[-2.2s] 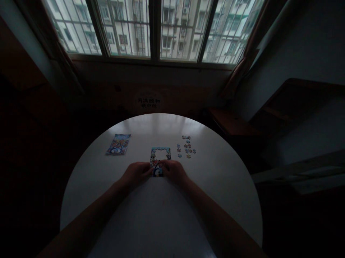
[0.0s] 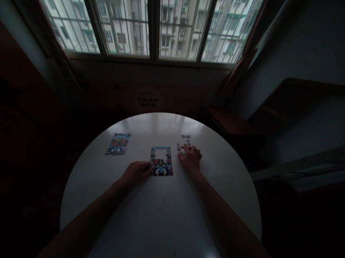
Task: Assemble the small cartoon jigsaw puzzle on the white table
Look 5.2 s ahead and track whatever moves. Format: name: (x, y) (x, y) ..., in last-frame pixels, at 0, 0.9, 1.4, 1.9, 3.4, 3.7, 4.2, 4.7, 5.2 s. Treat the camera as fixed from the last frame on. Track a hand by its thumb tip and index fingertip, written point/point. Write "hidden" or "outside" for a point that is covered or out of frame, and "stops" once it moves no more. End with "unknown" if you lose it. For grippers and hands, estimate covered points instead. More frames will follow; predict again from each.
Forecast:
small colorful jigsaw piece: (178, 149) (177, 151) (177, 152) (177, 152) (167, 154) (165, 156) (165, 157) (165, 157) (167, 154)
right hand: (180, 153)/(182, 148) (177, 154)/(179, 151) (177, 154)/(179, 152) (177, 154)/(179, 153) (168, 157)/(166, 155) (166, 158)/(164, 157) (167, 158)/(163, 159) (166, 159)/(163, 158) (170, 158)/(164, 155)

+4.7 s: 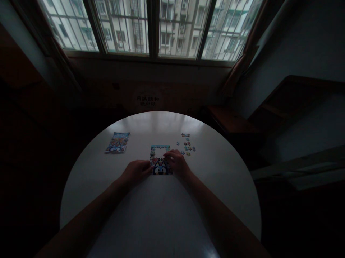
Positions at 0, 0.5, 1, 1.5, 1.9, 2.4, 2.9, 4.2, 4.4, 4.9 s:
left hand: (152, 168)/(147, 173) (153, 168)/(147, 172) (155, 177)/(156, 164) (155, 174)/(156, 163) (155, 174)/(156, 164) (155, 174)/(155, 164) (155, 174)/(155, 166) (154, 175)/(153, 167) stops
right hand: (166, 157)/(163, 157) (170, 156)/(164, 153) stops

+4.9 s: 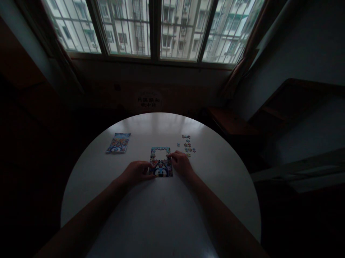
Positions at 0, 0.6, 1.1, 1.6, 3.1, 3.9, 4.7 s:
left hand: (154, 177)/(153, 170) (153, 168)/(153, 162) stops

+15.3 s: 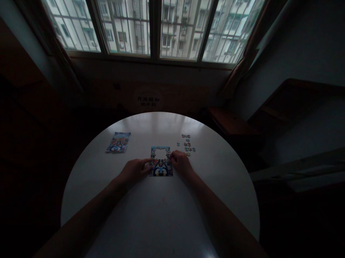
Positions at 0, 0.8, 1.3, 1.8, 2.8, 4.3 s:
small colorful jigsaw piece: (185, 144) (185, 144) (186, 144) (186, 145) (177, 142) (161, 157)
right hand: (173, 158)/(170, 160) (174, 158)/(170, 159) (184, 148)/(181, 146) (186, 145)/(187, 143) (176, 144)/(176, 141) (164, 157)/(161, 156)

